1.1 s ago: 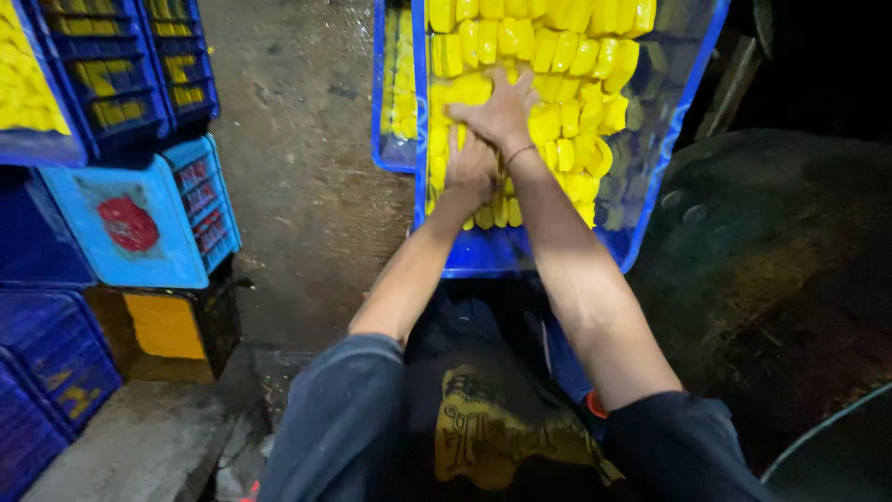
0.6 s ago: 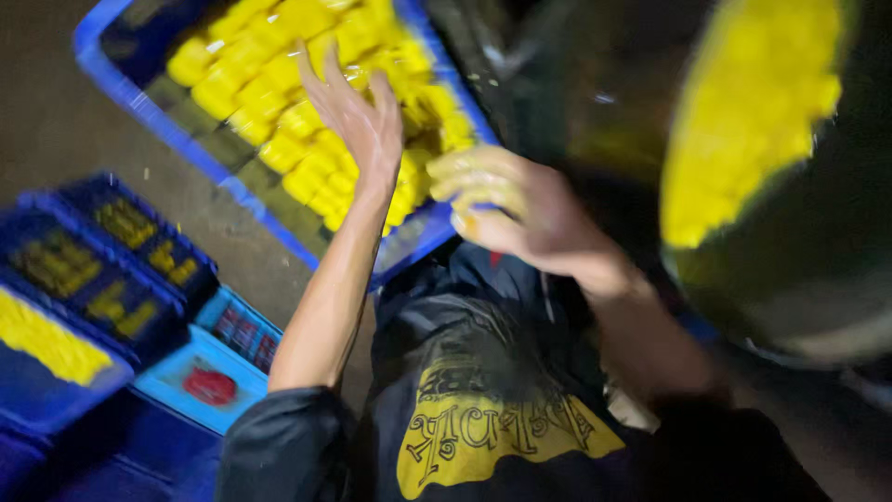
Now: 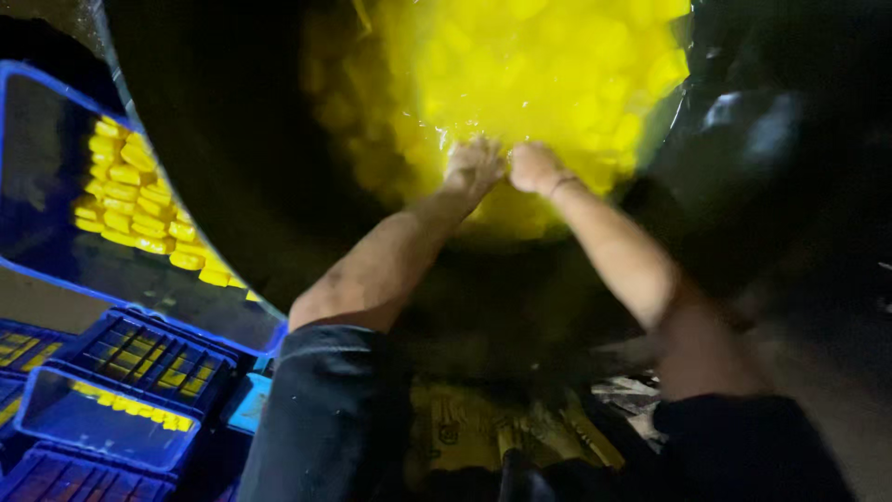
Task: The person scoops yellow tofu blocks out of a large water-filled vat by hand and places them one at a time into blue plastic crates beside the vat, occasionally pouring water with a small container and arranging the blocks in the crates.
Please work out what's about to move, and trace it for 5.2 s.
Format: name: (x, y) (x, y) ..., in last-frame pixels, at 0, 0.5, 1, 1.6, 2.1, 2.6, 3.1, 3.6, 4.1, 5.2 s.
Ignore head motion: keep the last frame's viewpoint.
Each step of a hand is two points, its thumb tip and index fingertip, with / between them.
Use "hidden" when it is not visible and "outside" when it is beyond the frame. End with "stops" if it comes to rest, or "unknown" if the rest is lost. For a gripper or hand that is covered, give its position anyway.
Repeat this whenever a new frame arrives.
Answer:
stack of yellow tofu blocks: hidden (529, 126) (512, 77) (489, 8) (354, 73) (194, 151) (261, 276) (294, 229) hidden hidden
yellow tofu block: hidden hidden hidden hidden hidden (357, 228) (249, 258) (296, 220) hidden hidden
left hand: (500, 171)/(500, 161) (444, 73)/(473, 57) (470, 54)/(470, 57) outside unknown
right hand: (505, 166)/(508, 157) (513, 131)/(504, 125) outside (477, 11)/outside (437, 137)/(443, 123) (354, 245)/(332, 209) (233, 307)/(219, 266) (264, 261)/(263, 213) (509, 128)/(527, 77) outside

